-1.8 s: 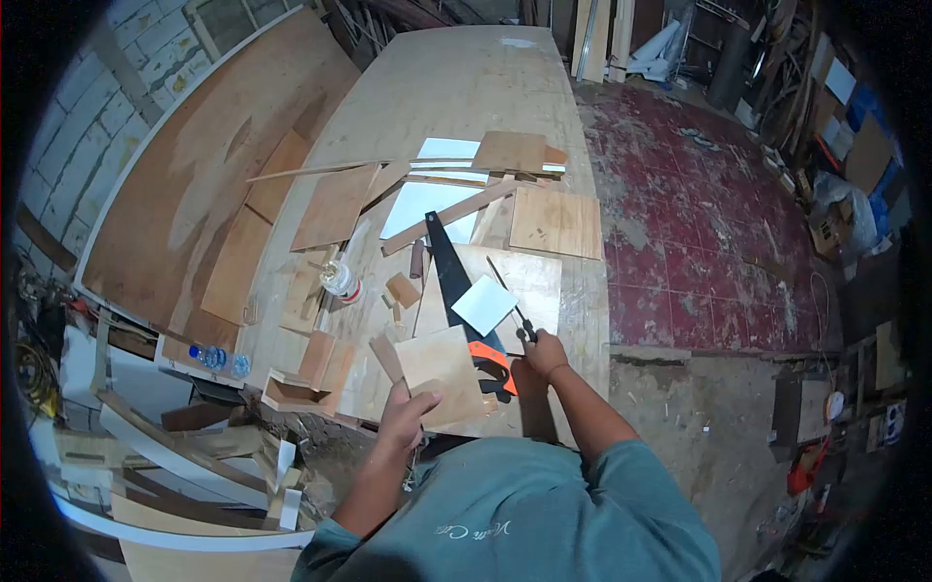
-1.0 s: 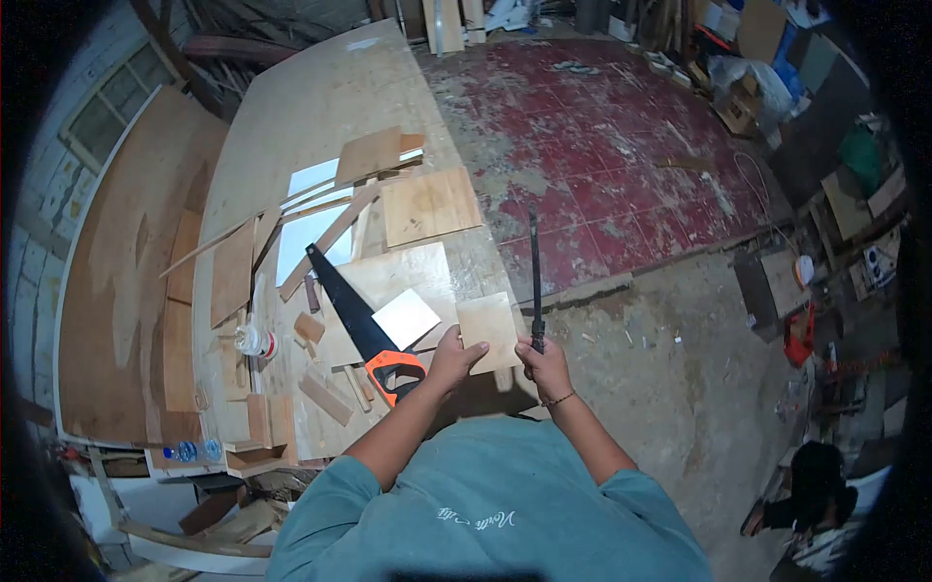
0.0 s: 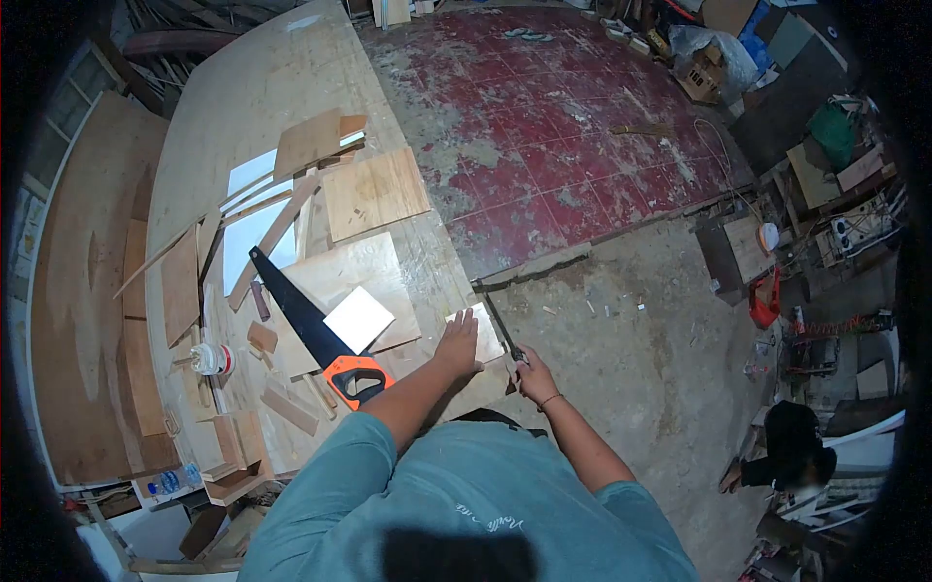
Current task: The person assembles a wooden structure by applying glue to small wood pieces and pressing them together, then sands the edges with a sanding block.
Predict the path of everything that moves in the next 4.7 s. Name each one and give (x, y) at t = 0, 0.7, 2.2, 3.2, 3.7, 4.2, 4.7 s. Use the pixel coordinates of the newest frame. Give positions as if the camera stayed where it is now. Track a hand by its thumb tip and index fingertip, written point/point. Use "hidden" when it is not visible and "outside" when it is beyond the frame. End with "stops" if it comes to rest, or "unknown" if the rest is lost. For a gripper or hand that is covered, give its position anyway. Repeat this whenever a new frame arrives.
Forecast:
plywood panel with one white face: (478, 333) (478, 334) (475, 333) (483, 336) (400, 378) (338, 420) (283, 460)
metal file with black handle: (504, 330) (507, 345) (505, 348) (533, 323) (417, 304) (409, 295) (409, 295)
left hand: (481, 367)/(474, 318) (482, 366)/(474, 318) (485, 364)/(472, 317) (486, 368)/(476, 314) (337, 433)/(409, 360) (291, 438)/(352, 396) (285, 463)/(288, 448)
right hand: (520, 361)/(519, 345) (518, 368)/(518, 355) (514, 368)/(512, 365) (534, 378)/(538, 362) (453, 354)/(454, 325) (335, 400)/(332, 386) (279, 432)/(285, 435)

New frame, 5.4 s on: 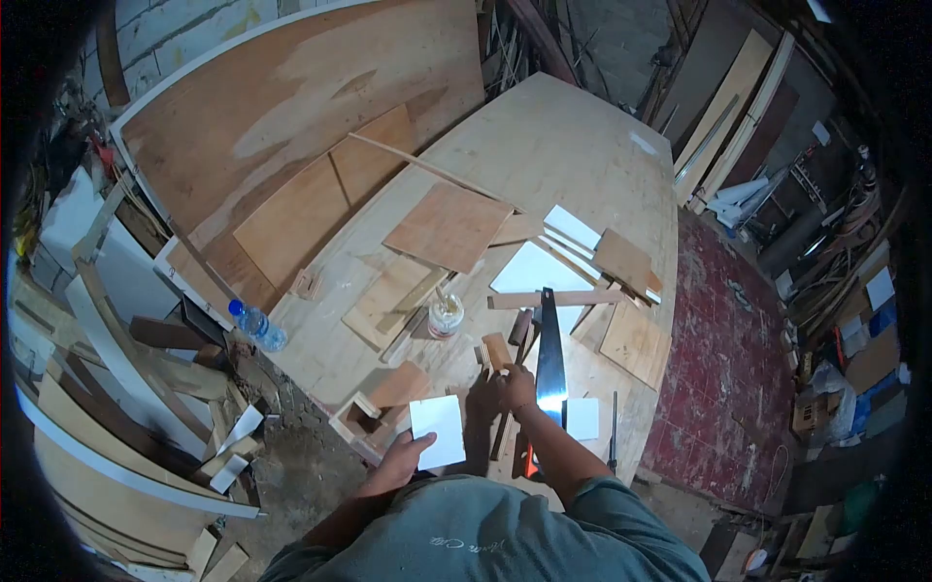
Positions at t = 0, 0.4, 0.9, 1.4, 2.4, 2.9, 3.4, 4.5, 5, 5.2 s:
plywood panel with one white face: (437, 432) (458, 416) (469, 408) (486, 421) (622, 487) (642, 481) (639, 478) (626, 482) (639, 496) (641, 499)
folded dark red sandpaper: (520, 327) (520, 327) (514, 317) (552, 434) (635, 488) (653, 495) (682, 494) (636, 531) (664, 468) (660, 467)
left hand: (433, 435)/(439, 427) (454, 417)/(461, 418) (467, 407)/(471, 407) (486, 421)/(488, 417) (625, 480)/(632, 477) (647, 479)/(643, 465) (642, 475)/(639, 464) (616, 491)/(622, 486) (641, 498)/(632, 477) (643, 501)/(634, 481)
right hand: (499, 379)/(504, 368) (502, 357)/(511, 336) (509, 323)/(514, 309) (554, 429)/(560, 424) (660, 485)/(652, 473) (669, 503)/(646, 481) (688, 494)/(699, 485) (646, 548)/(651, 545) (677, 477)/(671, 458) (662, 480)/(679, 455)

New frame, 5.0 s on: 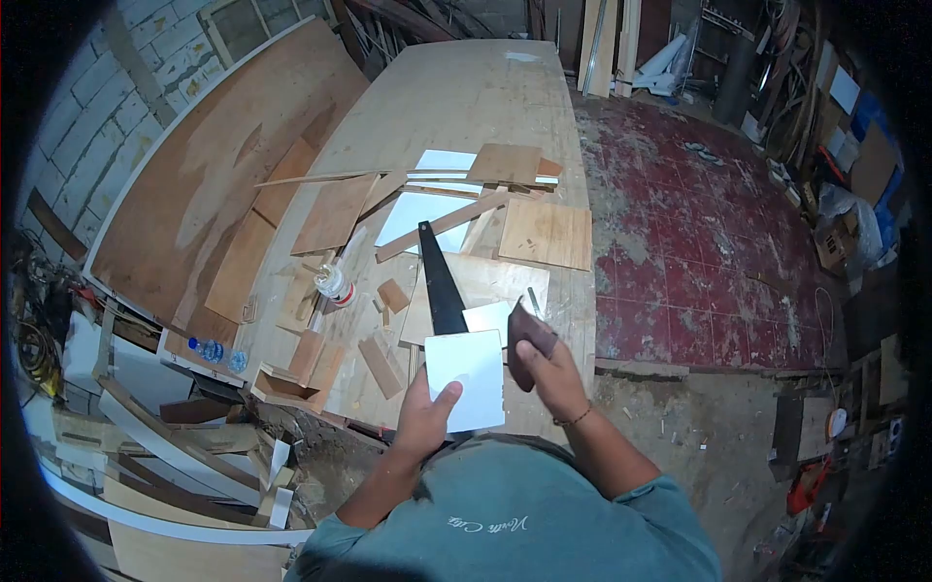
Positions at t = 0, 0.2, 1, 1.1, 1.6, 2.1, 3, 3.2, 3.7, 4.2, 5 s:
plywood panel with one white face: (466, 380) (481, 384) (389, 345) (383, 346) (413, 352) (437, 371) (434, 366) (358, 333) (403, 355) (414, 357) (431, 393)
folded dark red sandpaper: (527, 342) (520, 342) (458, 391) (490, 369) (468, 371) (461, 339) (449, 317) (454, 393) (466, 360) (459, 334) (514, 340)
left hand: (456, 380)/(454, 359) (473, 386)/(467, 364) (380, 349)/(370, 328) (369, 348)/(362, 328) (406, 356)/(405, 336) (437, 374)/(432, 349) (432, 365)/(422, 340) (347, 334)/(340, 316) (391, 358)/(383, 333) (403, 362)/(394, 333) (396, 386)/(439, 373)
right hand: (521, 346)/(514, 325) (506, 356)/(513, 316) (485, 414)/(443, 376) (509, 391)/(474, 349) (474, 398)/(461, 359) (470, 365)/(466, 305) (463, 350)/(451, 294) (472, 404)/(441, 368) (480, 389)/(454, 360) (460, 372)/(440, 330) (503, 354)/(492, 304)

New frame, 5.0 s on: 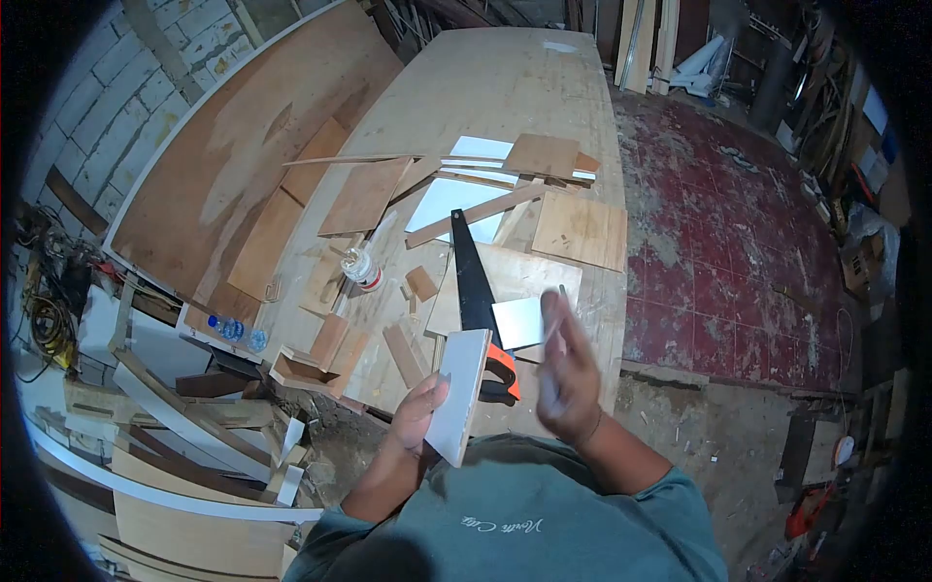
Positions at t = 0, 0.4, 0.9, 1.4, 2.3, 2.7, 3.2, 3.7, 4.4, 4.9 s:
plywood panel with one white face: (459, 394) (470, 380) (464, 390) (470, 375) (462, 380) (485, 387) (475, 385) (463, 404) (454, 405) (456, 417)
folded dark red sandpaper: (552, 349) (519, 358) (512, 324) (540, 352) (574, 338) (513, 374) (533, 397) (496, 370) (487, 378) (496, 373)
left hand: (423, 386)/(469, 374) (447, 379)/(469, 387) (450, 382)/(475, 387) (455, 368)/(471, 356) (452, 385)/(452, 355) (435, 364)/(501, 349) (490, 433)/(491, 350) (464, 442)/(498, 377) (468, 405)/(478, 353) (462, 460)/(478, 377)
right hand: (539, 362)/(532, 310) (506, 382)/(494, 348) (515, 347)/(504, 313) (551, 376)/(529, 338) (575, 359)/(569, 313) (532, 399)/(507, 363) (535, 406)/(520, 375) (499, 393)/(477, 363) (513, 399)/(484, 370) (518, 405)/(489, 377)

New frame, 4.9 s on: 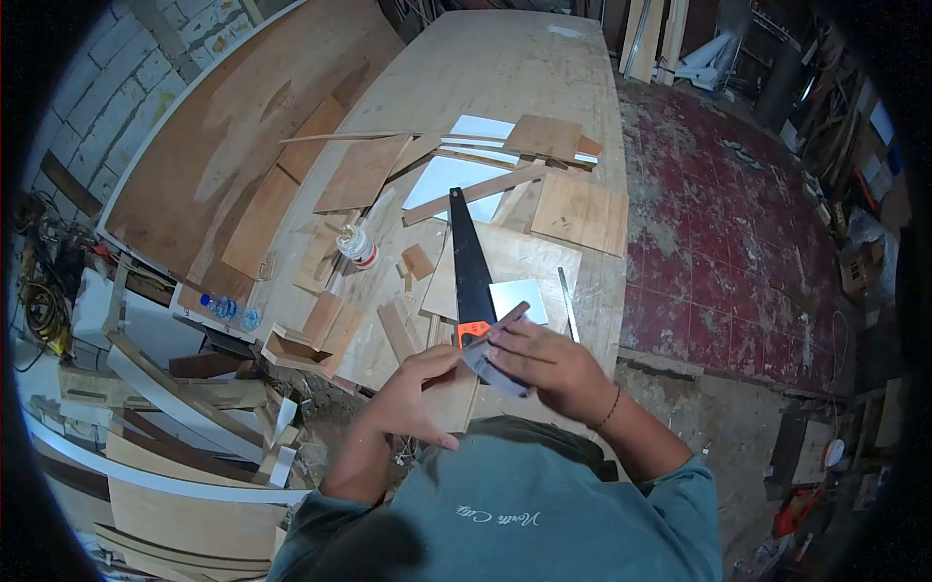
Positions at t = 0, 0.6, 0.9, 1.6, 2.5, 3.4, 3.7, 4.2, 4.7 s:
plywood panel with one white face: (451, 399) (458, 395) (459, 393) (469, 391) (472, 395) (475, 397) (466, 389) (426, 337) (486, 376)
folded dark red sandpaper: (495, 354) (513, 336) (505, 345) (492, 369) (491, 361) (477, 340) (467, 354) (551, 334) (525, 328)
left hand: (457, 444)/(475, 357) (458, 456)/(479, 357) (456, 450)/(478, 352) (493, 435)/(473, 343) (485, 431)/(465, 345) (488, 416)/(479, 352) (478, 397)/(458, 348) (422, 320)/(429, 304) (482, 366)/(479, 339)
right hand: (517, 388)/(488, 357) (517, 358)/(510, 315) (509, 380)/(497, 336) (510, 398)/(485, 356) (512, 381)/(481, 338) (483, 378)/(479, 331) (484, 383)/(469, 347) (560, 354)/(554, 324) (510, 360)/(511, 303)

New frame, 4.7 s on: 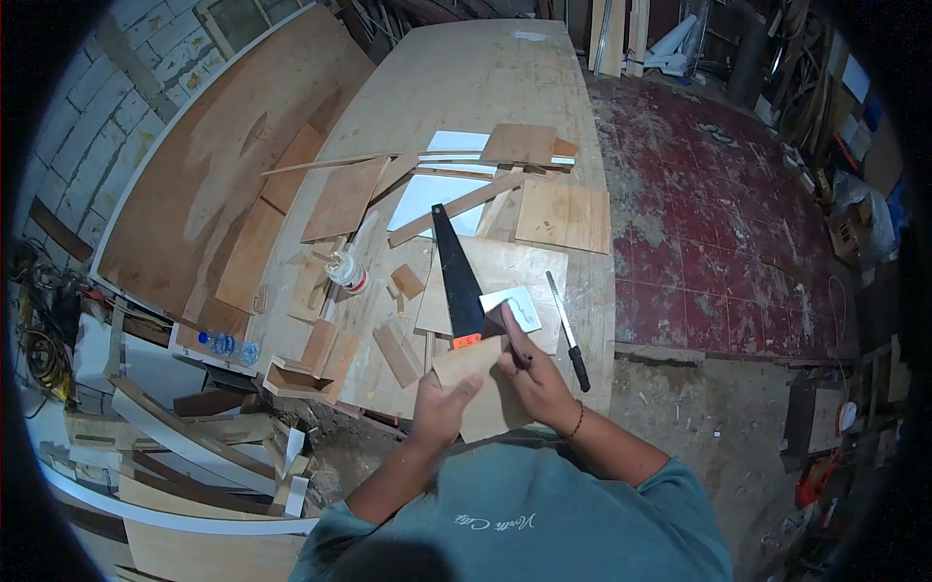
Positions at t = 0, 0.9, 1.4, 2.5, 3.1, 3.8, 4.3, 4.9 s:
plywood panel with one white face: (482, 387) (414, 381) (418, 378) (463, 376) (458, 390) (442, 425) (450, 417) (446, 375)
folded dark red sandpaper: (514, 336) (436, 368) (437, 366) (501, 369) (517, 427) (461, 426) (468, 401) (469, 372)
left hand: (477, 377)/(472, 352) (404, 354)/(397, 332) (404, 351)/(398, 331) (480, 425)/(444, 341) (475, 451)/(469, 349) (462, 462)/(469, 379) (453, 445)/(451, 365) (458, 396)/(432, 332)
right hand: (503, 369)/(498, 313) (449, 398)/(421, 348) (465, 380)/(432, 336) (479, 387)/(475, 341) (503, 433)/(493, 410) (474, 436)/(437, 407) (468, 424)/(436, 403) (481, 384)/(461, 344)

